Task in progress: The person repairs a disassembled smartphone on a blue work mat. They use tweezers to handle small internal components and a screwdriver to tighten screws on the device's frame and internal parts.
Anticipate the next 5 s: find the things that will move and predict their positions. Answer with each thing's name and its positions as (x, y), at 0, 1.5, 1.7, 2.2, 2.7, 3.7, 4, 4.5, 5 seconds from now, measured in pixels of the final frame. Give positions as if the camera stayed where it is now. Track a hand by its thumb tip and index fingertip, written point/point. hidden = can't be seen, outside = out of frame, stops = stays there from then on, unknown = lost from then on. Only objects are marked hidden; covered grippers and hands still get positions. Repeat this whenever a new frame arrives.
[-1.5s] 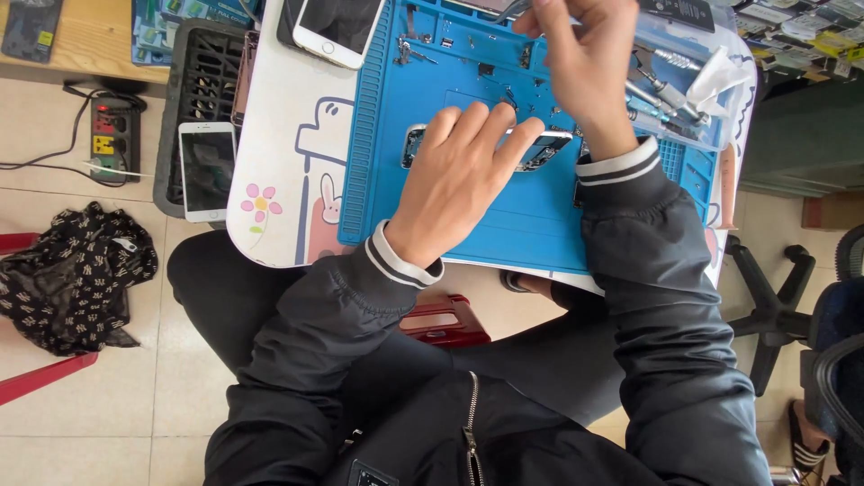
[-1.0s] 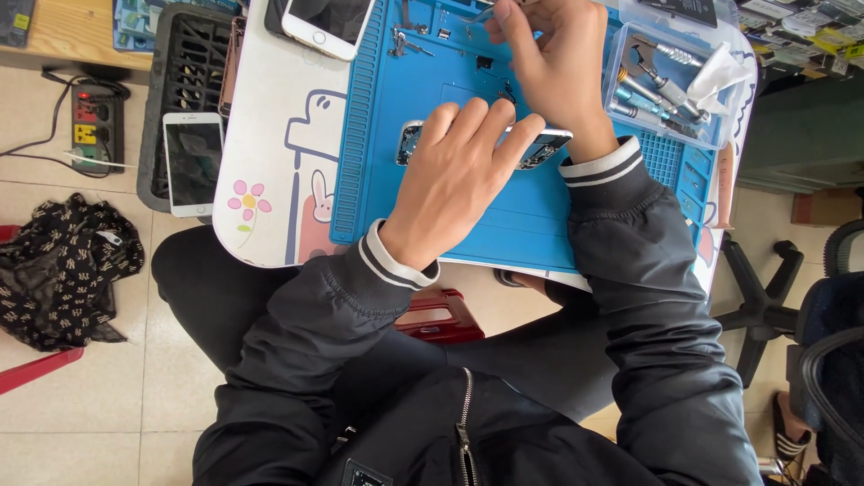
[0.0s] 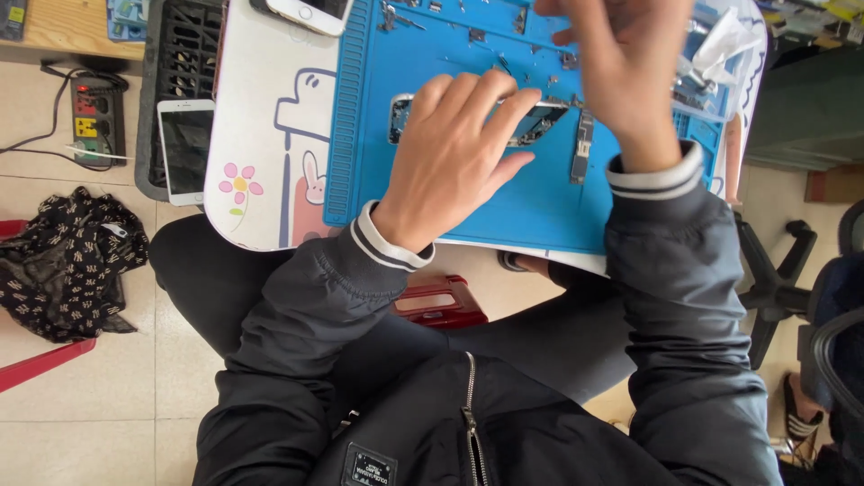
curved metal tweezers: hidden (663, 168) (624, 190) (604, 185) (600, 184) (618, 153) (577, 160) stops
left hand: (529, 146)/(528, 97) (535, 118)/(531, 128) (538, 114)/(534, 126) (538, 114)/(533, 124) (537, 114)/(534, 126) (503, 132)/(541, 95) (506, 102)/(542, 94) stops
right hand: outside (628, 165)/(622, 157) (587, 177)/(590, 181) (569, 172)/(570, 174) (566, 172)/(567, 176) (590, 149)/(577, 150) (551, 156)/(544, 158) stops

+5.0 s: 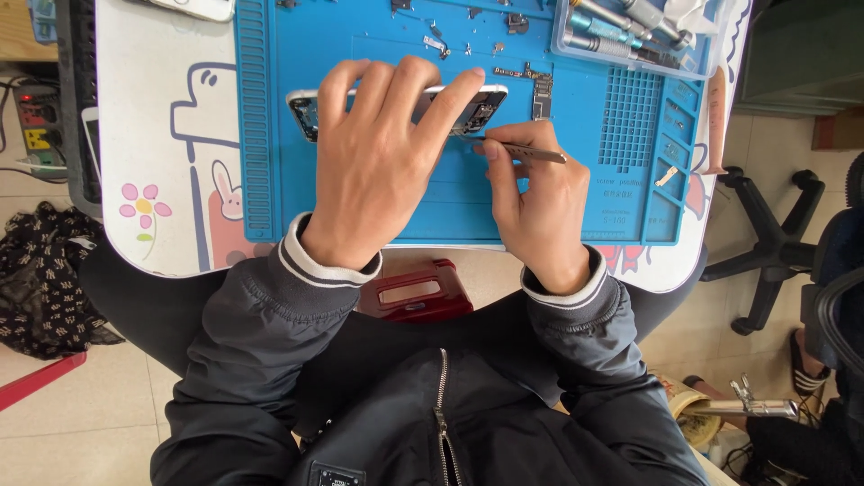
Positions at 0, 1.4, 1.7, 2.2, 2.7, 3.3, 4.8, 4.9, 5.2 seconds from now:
opened white smartphone housing: (397, 112) (395, 114) (396, 112) (399, 110) (401, 105) (401, 109) (435, 121) stops
curved metal tweezers: (517, 149) (513, 155) (634, 198) (600, 207) (602, 220) stops
gray precision screwdriver: hidden hidden hidden hidden hidden (789, 55) (534, 132) (529, 132) (524, 130)
left hand: (431, 82)/(471, 73) (426, 81)/(468, 75) (422, 82)/(469, 73) (422, 91)/(473, 69) (441, 107)/(475, 71) (426, 94)/(478, 71) (465, 96)/(520, 84) stops
right hand: (496, 142)/(490, 143) (502, 145)/(493, 147) (619, 168)/(614, 159) (576, 218)/(582, 193) (677, 20)/(682, 10) (741, 21)/(740, 30) (544, 114)/(546, 127) (537, 114)/(543, 125) (532, 114)/(544, 124)

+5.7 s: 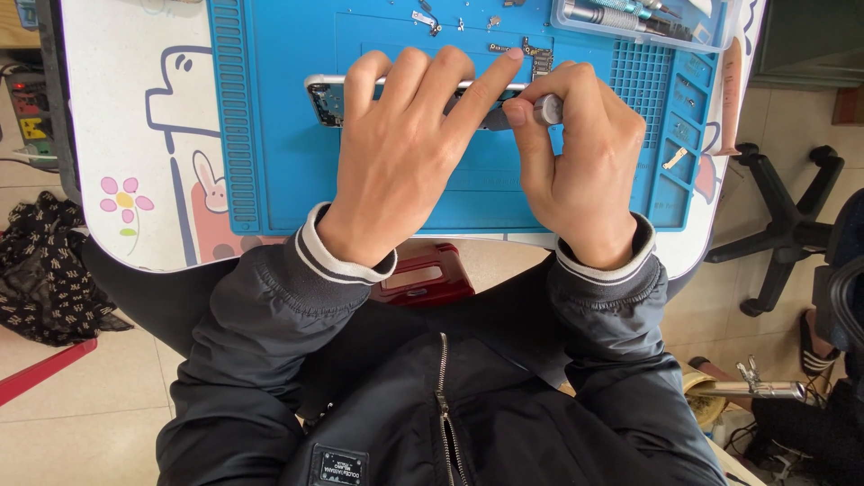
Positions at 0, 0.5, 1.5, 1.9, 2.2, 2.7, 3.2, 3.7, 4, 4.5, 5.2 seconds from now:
gray precision screwdriver: (513, 115) (514, 111) (512, 115) (505, 116) (492, 116) (484, 108) (491, 90) (495, 97) stops
left hand: (453, 72)/(509, 53) (463, 69)/(506, 58) (459, 69)/(508, 56) (455, 68)/(479, 68) (446, 64)/(469, 61) (437, 68)/(456, 68) (456, 88)/(469, 53) stops
right hand: (519, 95)/(531, 108) (519, 93)/(529, 105) (517, 94)/(527, 110) (509, 88)/(497, 85) (506, 70)/(483, 63) (494, 49)/(476, 53) (495, 70)/(475, 43) (489, 66)/(466, 40) (528, 51)/(484, 51) (523, 55)/(486, 52) (486, 88)/(469, 72)

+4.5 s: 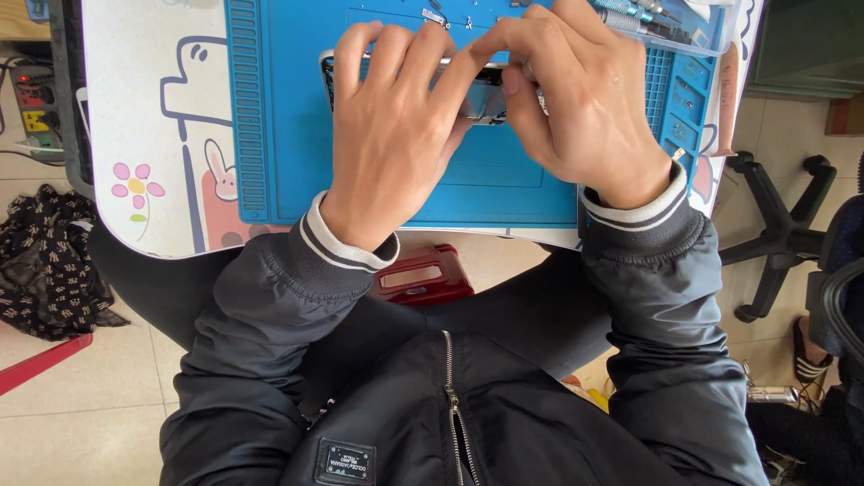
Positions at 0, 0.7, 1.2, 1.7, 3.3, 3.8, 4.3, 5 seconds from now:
gray precision screwdriver: (505, 92) (499, 91) (514, 78) (512, 82) hidden hidden hidden (526, 88)
left hand: (456, 83)/(470, 53) (462, 76)/(473, 50) (444, 68)/(470, 61) (449, 89)/(430, 123) (448, 88)/(442, 105) (440, 95)/(462, 106) (457, 95)/(451, 118) (456, 93)/(448, 120)
right hand: (526, 53)/(490, 50) (489, 84)/(473, 69) (491, 60)/(481, 48) (491, 57)/(479, 49) unknown

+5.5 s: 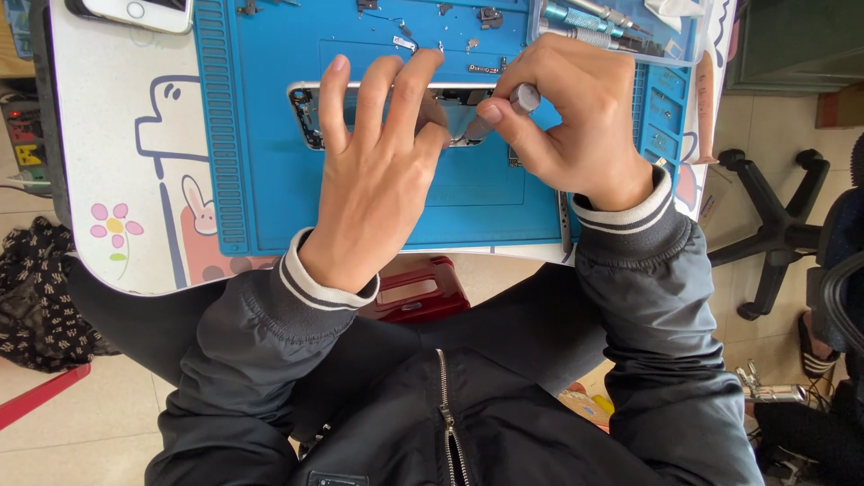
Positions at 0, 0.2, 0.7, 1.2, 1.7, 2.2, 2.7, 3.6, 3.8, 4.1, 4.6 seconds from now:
gray precision screwdriver: (494, 115) (494, 114) (471, 122) (471, 123) (478, 111) (479, 104) (477, 106) (476, 104) (479, 106) stops
right hand: (487, 100)/(501, 103) (488, 99)/(499, 101) (462, 94)/(447, 72) (463, 90)/(450, 75) (479, 101)/(466, 79) (487, 80)/(460, 50) (469, 82)/(468, 57) (476, 78)/(465, 51) (477, 87)/(471, 65) (486, 86)/(458, 62) (480, 83)/(473, 49)

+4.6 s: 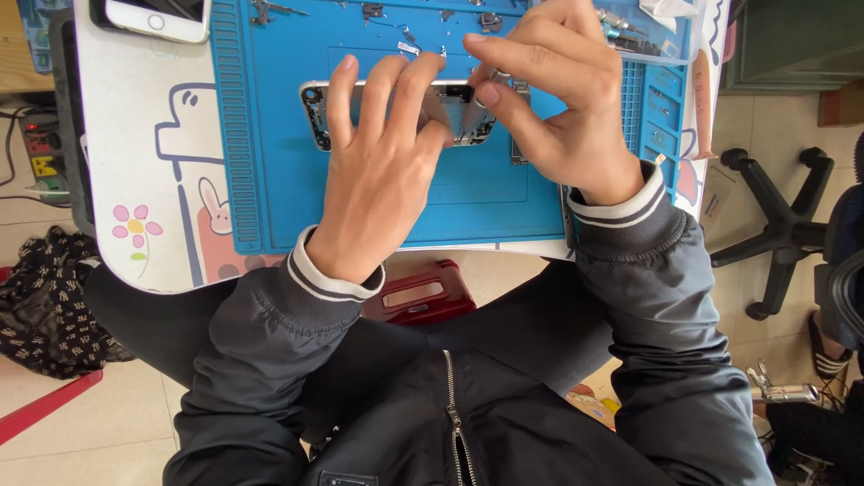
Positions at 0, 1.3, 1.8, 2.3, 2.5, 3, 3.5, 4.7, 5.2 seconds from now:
curved metal tweezers: (566, 213) (566, 213) (566, 213) (566, 213) (566, 213) (560, 201) (620, 219) (479, 195) (538, 206)
gray precision screwdriver: (483, 99) (632, 2) (622, 4) stops
left hand: (432, 110)/(429, 142) (435, 125)/(434, 126) (420, 109)/(436, 119) (431, 110)/(455, 81) (428, 109)/(456, 82) (418, 102)/(450, 93) (409, 104)/(448, 88) (416, 99)/(452, 80) (417, 102)/(450, 74)
right hand: (480, 80)/(473, 48) (669, 14)/(658, 5) (467, 156)/(456, 150) (468, 153)/(448, 151) (473, 158)/(452, 151) (542, 185)/(570, 176) (617, 205)/(624, 207) (468, 175)/(459, 169) (524, 187)/(523, 181)

